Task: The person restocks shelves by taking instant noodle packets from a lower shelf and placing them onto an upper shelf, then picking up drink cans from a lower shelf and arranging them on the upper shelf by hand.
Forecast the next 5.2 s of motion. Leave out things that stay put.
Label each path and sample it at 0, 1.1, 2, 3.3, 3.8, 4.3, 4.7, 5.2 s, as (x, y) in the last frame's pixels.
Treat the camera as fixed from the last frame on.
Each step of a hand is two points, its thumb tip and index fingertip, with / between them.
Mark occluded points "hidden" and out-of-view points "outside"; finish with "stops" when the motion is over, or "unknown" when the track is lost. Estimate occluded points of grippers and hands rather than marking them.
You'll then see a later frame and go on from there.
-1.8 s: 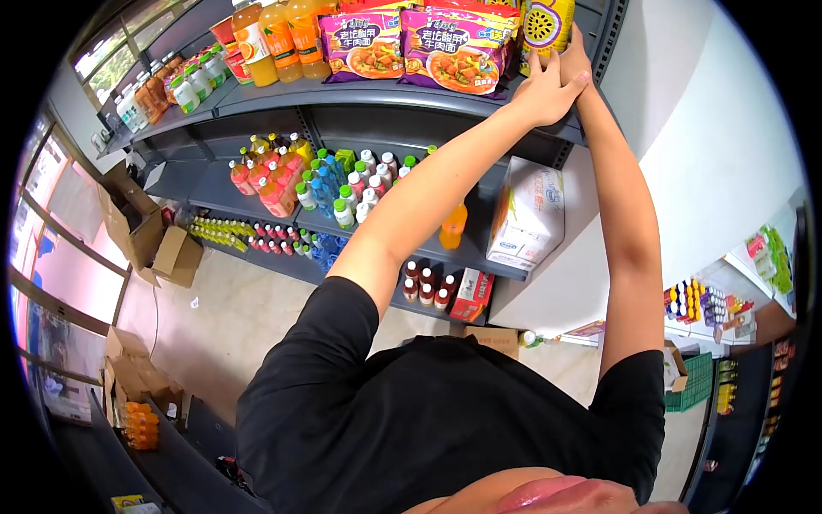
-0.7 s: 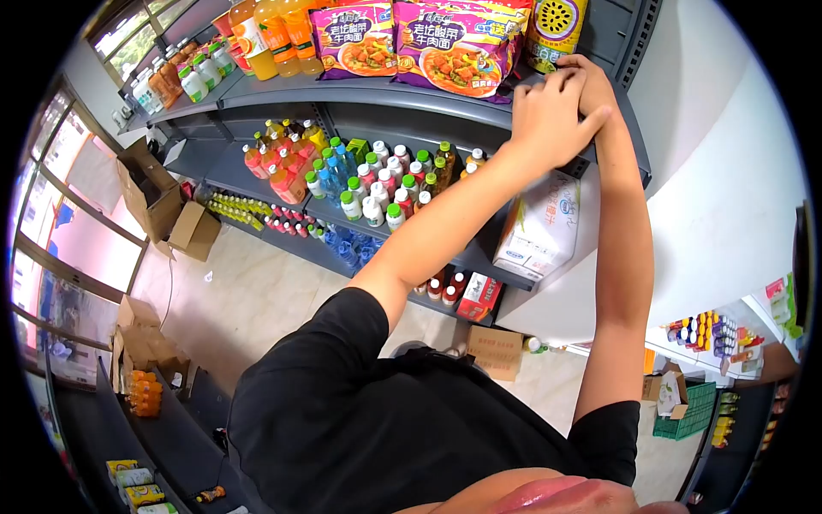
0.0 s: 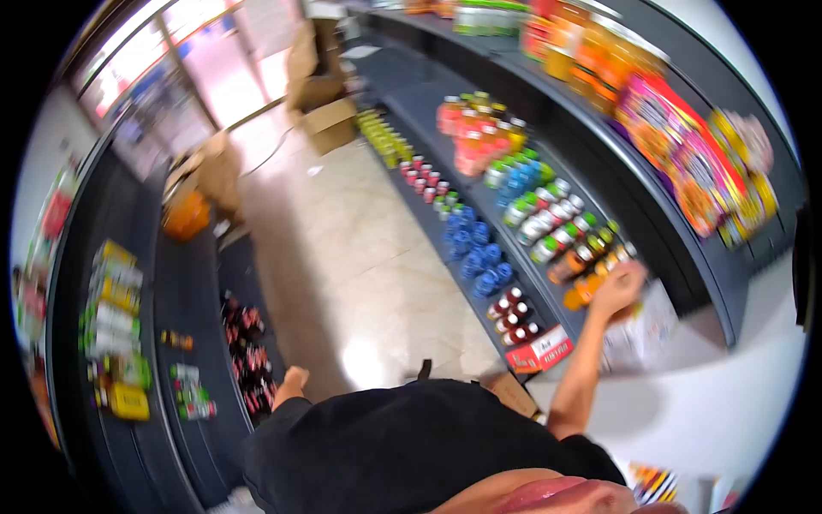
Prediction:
yellow passion fruit drink can: hidden (115, 257) (115, 257) (116, 252) (121, 248) (119, 246) (147, 229) (238, 235)
left hand: (308, 371)/(307, 375) (320, 383)/(322, 379) (162, 237)/(150, 235) (129, 242)/(116, 262) (131, 241)/(122, 257) (132, 240)/(123, 254) (161, 217)/(149, 236) (236, 235)/(236, 252)
right hand: (625, 266)/(623, 269) (338, 312)/(343, 315) (275, 240)/(277, 242) (135, 222)/(132, 222) (130, 248)/(124, 248) (125, 242)/(115, 238) (153, 226)/(141, 230) (229, 243)/(219, 259)

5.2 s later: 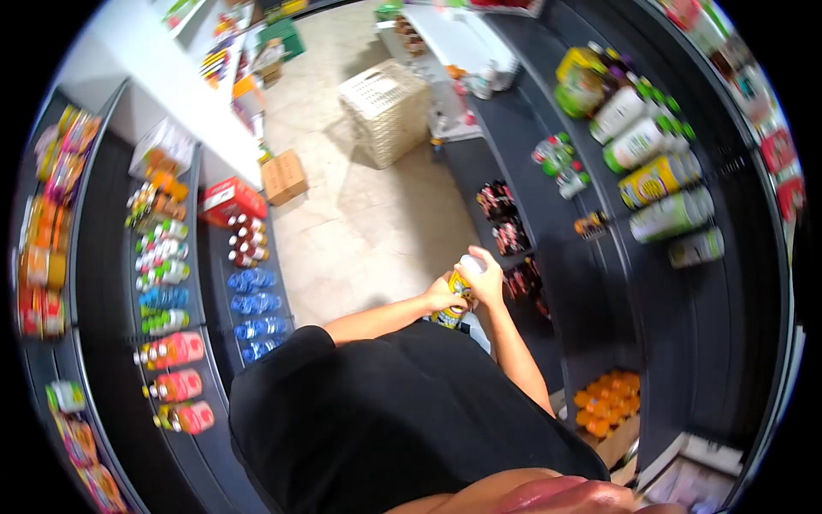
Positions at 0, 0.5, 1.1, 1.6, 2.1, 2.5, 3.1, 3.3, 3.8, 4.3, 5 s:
yellow passion fruit drink can: (456, 294) (391, 270) (398, 194) (354, 163) (294, 111) (256, 95) (175, 42) (136, 41) (93, 78) (89, 85) (101, 86)
left hand: (468, 304)/(468, 280) (415, 272)/(403, 251) (413, 204)/(402, 191) (367, 167)/(351, 173) (312, 116)/(300, 122) (271, 96)/(256, 108) (186, 56)/(161, 53) (152, 64)/(128, 62) (112, 89)/(99, 89) (111, 95)/(102, 93) (351, 149)/(357, 150)
right hand: (460, 267)/(476, 247) (382, 247)/(387, 234) (388, 180)/(389, 171) (355, 157)/(348, 145) (300, 114)/(298, 104) (277, 103)/(272, 101) (178, 70)/(170, 61) (140, 73)/(133, 66) (95, 104)/(91, 100) (98, 108)/(91, 104) (98, 107)/(98, 110)

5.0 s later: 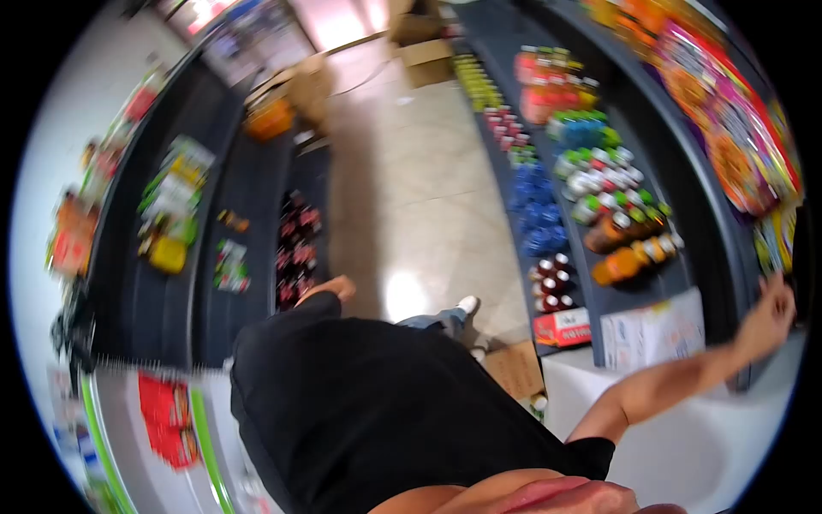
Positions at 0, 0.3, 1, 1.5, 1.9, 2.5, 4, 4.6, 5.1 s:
left hand: (359, 282)/(355, 283) (392, 314)/(394, 311) (367, 297)/(372, 297) (321, 315)/(325, 316) (339, 339)/(344, 343) (296, 263)/(299, 267) (207, 152)/(189, 161) stops
right hand: (776, 274)/(775, 279) (611, 269)/(608, 276) (474, 299)/(479, 304) (430, 280)/(438, 281) (376, 257)/(386, 256) (354, 209)/(362, 211) (201, 143)/(197, 137) (186, 148)/(177, 147) (186, 150)/(179, 145)

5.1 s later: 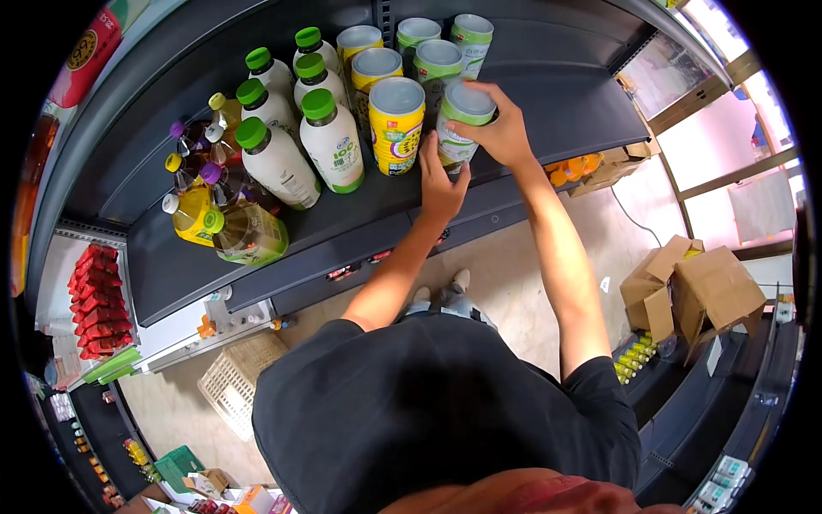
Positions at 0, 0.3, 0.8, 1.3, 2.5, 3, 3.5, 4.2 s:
green and white drink can: (461, 125) (461, 130) (538, 222) (561, 391) outside outside outside outside
left hand: (466, 164)/(432, 131) (474, 165)/(431, 130) (533, 239)/(529, 195) (545, 392)/(570, 375) outside outside outside outside
right hand: (453, 124)/(465, 86) (456, 138)/(463, 96) (534, 235)/(576, 207) (564, 398)/(581, 401) outside outside outside outside

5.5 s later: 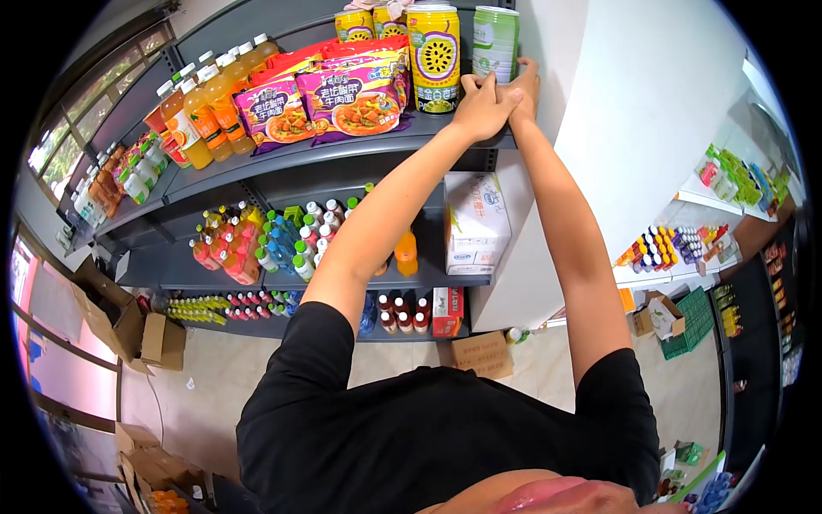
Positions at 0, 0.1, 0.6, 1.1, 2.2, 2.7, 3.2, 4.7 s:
left hand: (520, 95)/(487, 73) (525, 98)/(489, 73) (515, 79)/(496, 74) (509, 71)/(477, 63) (413, 329)/(412, 329) (353, 442)/(356, 444) (385, 400)/(387, 393) outside
right hand: (484, 78)/(519, 65) (488, 80)/(512, 78) (487, 79)/(488, 75) (478, 85)/(475, 70) (462, 91)/(470, 79) (480, 81)/(487, 81) (467, 386)/(473, 386) (261, 426)/(263, 421)

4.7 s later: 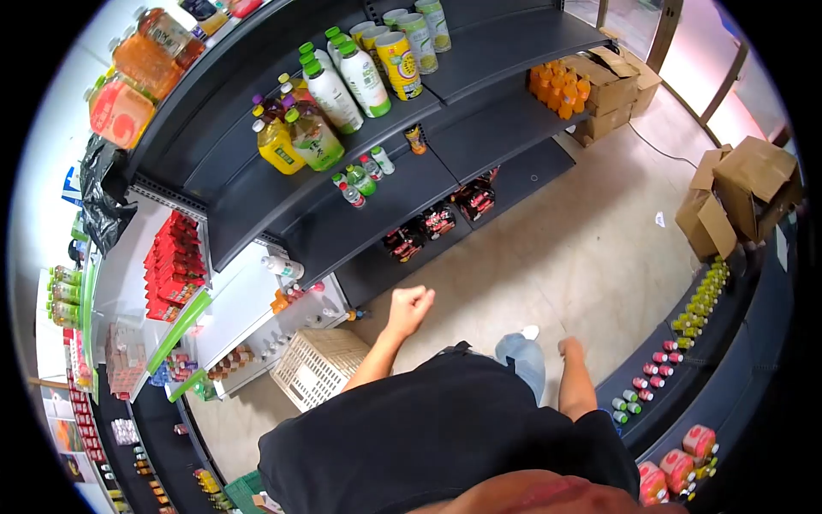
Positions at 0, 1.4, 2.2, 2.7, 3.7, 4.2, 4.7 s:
green and white drink can: (419, 42) (419, 42) (414, 41) (414, 40) (455, 45) (468, 53) (468, 54)
left hand: (433, 294)/(415, 307) (636, 147)/(629, 153) (481, 100)/(486, 113) (486, 76)/(474, 74) (466, 51)/(438, 41) (463, 53)/(446, 37) (463, 53)/(445, 39)
right hand: (561, 348)/(562, 351) (668, 177)/(673, 197) (416, 34)/(414, 18) (414, 36)/(412, 20) (459, 45)/(456, 28) (474, 58)/(470, 35) (472, 66)/(470, 49)

